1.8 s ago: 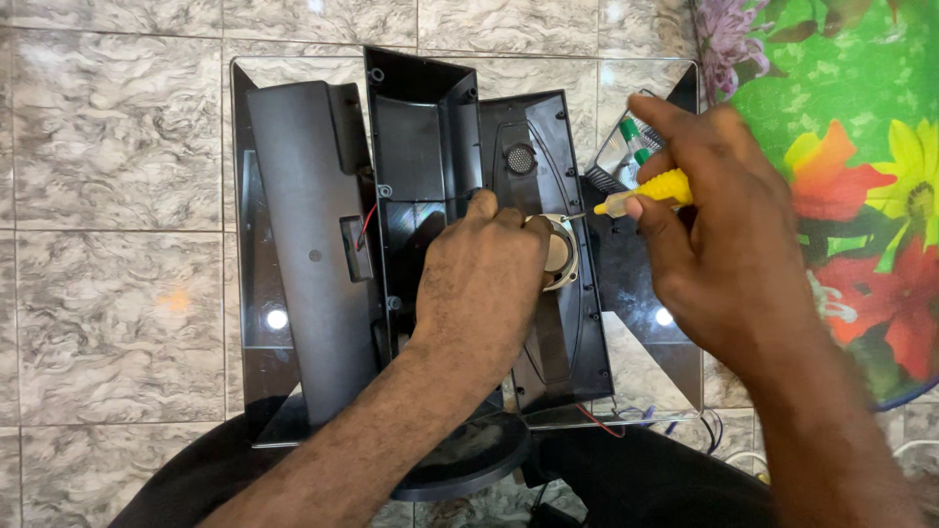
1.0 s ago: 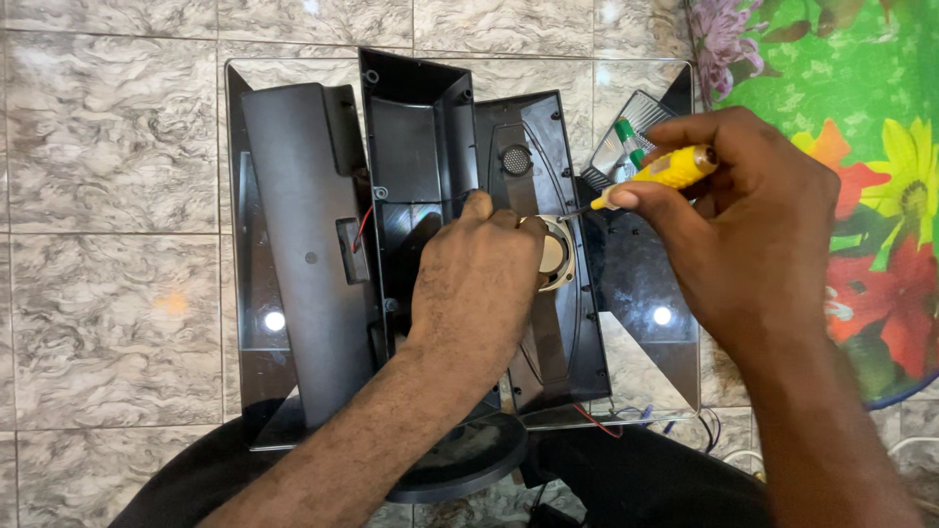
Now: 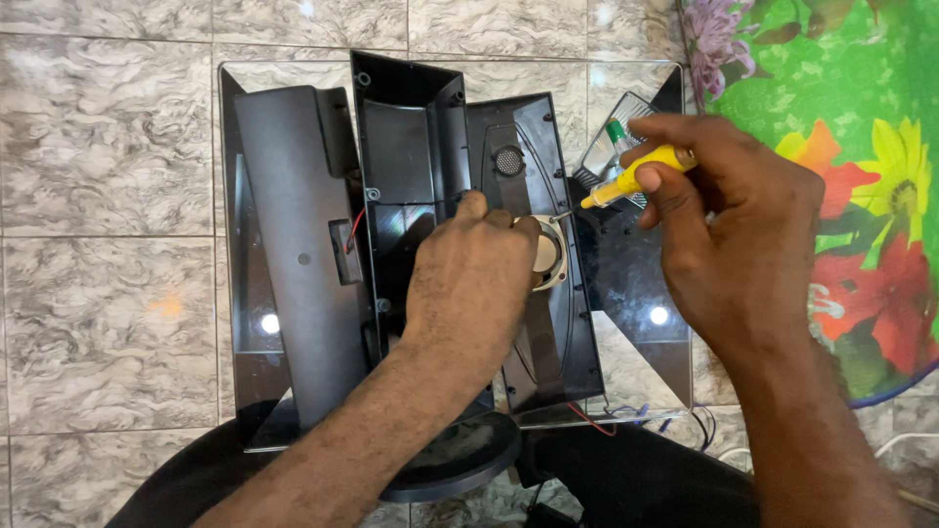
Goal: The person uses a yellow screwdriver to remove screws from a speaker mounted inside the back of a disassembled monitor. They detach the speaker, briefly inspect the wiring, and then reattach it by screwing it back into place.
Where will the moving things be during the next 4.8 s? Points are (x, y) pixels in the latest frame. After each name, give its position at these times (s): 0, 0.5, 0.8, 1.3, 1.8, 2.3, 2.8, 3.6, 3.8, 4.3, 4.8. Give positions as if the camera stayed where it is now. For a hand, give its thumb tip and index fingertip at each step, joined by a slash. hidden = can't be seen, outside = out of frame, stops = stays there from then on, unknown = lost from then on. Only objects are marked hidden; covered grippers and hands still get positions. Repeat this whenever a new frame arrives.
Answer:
yellow screwdriver: (632, 180) (788, 222) (680, 234) (670, 255) (562, 314) (547, 313) (543, 312) (568, 308) (575, 307) (594, 304) (619, 307)
left hand: (494, 280)/(508, 251) (529, 285)/(512, 249) (537, 250)/(522, 221) (521, 237)/(513, 201) (517, 246)/(517, 222) (503, 263)/(518, 229) (503, 262)/(512, 233) (505, 260)/(516, 237) (504, 261)/(515, 233) (508, 260)/(512, 238) (545, 258)/(512, 243)
right hand: (651, 169)/(643, 132) (755, 218)/(751, 213) (636, 236)/(657, 236) (643, 253)/(642, 252) (532, 301)/(532, 291) (530, 304)/(533, 295) (531, 301)/(538, 293) (534, 301)/(544, 305) (531, 301)/(542, 303) (564, 297)/(574, 275) (603, 316)/(627, 281)

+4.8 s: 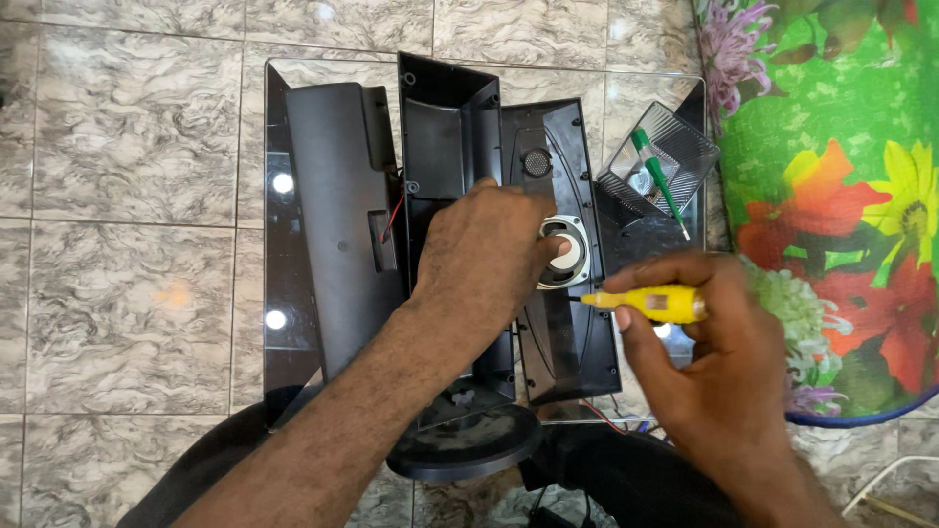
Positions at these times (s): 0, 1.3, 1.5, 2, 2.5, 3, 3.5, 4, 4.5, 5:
yellow screwdriver: (640, 302) (584, 299) (598, 292) (599, 286) (595, 285) (595, 287) (587, 287) (593, 276) stops
right hand: (624, 310)/(649, 276) (572, 307)/(573, 254) (575, 298)/(577, 261) (583, 291)/(592, 264) (577, 289)/(585, 262) (579, 296)/(580, 267) (582, 304)/(572, 264) (582, 295)/(575, 225) (574, 279)/(570, 208) (578, 285)/(577, 207)

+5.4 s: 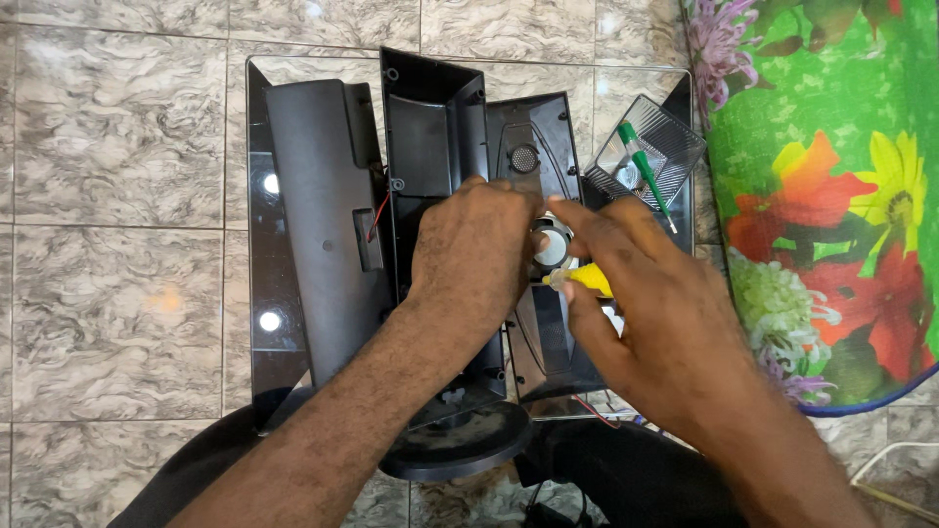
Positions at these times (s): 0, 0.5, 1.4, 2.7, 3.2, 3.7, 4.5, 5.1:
left hand: (540, 246)/(527, 224) (538, 249)/(519, 234) (541, 246)/(522, 235) (542, 245)/(521, 229) (539, 247)/(516, 233) (562, 403)/(534, 393) (592, 436)/(575, 386) (584, 439)/(580, 382)
right hand: (566, 294)/(559, 217) (559, 291)/(558, 200) (567, 291)/(568, 203) (559, 300)/(586, 252) (569, 300)/(589, 262) (570, 298)/(577, 253) (588, 311)/(604, 273) (601, 317)/(589, 282)

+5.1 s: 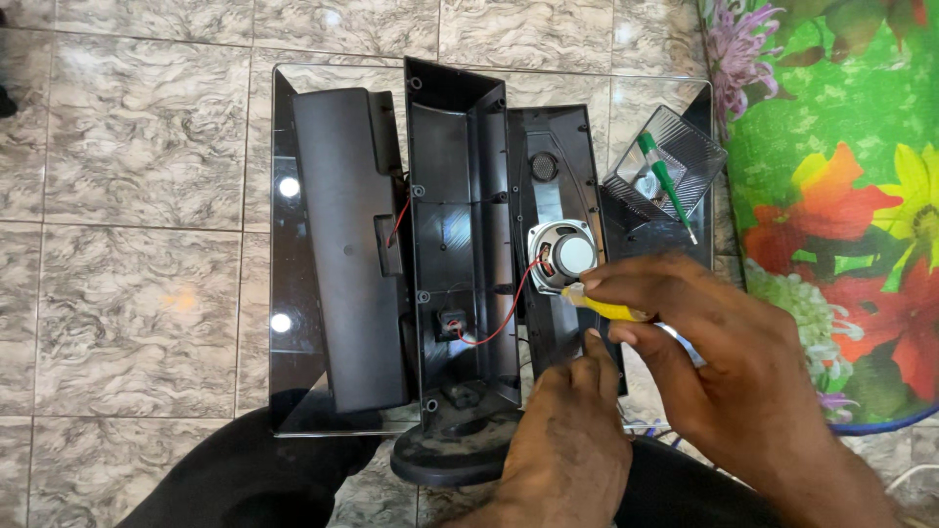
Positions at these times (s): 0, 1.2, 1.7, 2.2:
yellow screwdriver: (599, 302) (612, 295) (616, 293) (615, 287)
left hand: (592, 446)/(588, 389) (588, 455)/(573, 398) (589, 446)/(578, 394) (580, 453)/(568, 397)
right hand: (614, 323)/(603, 287) (627, 318)/(621, 262) (618, 313)/(642, 283) (622, 302)/(642, 261)

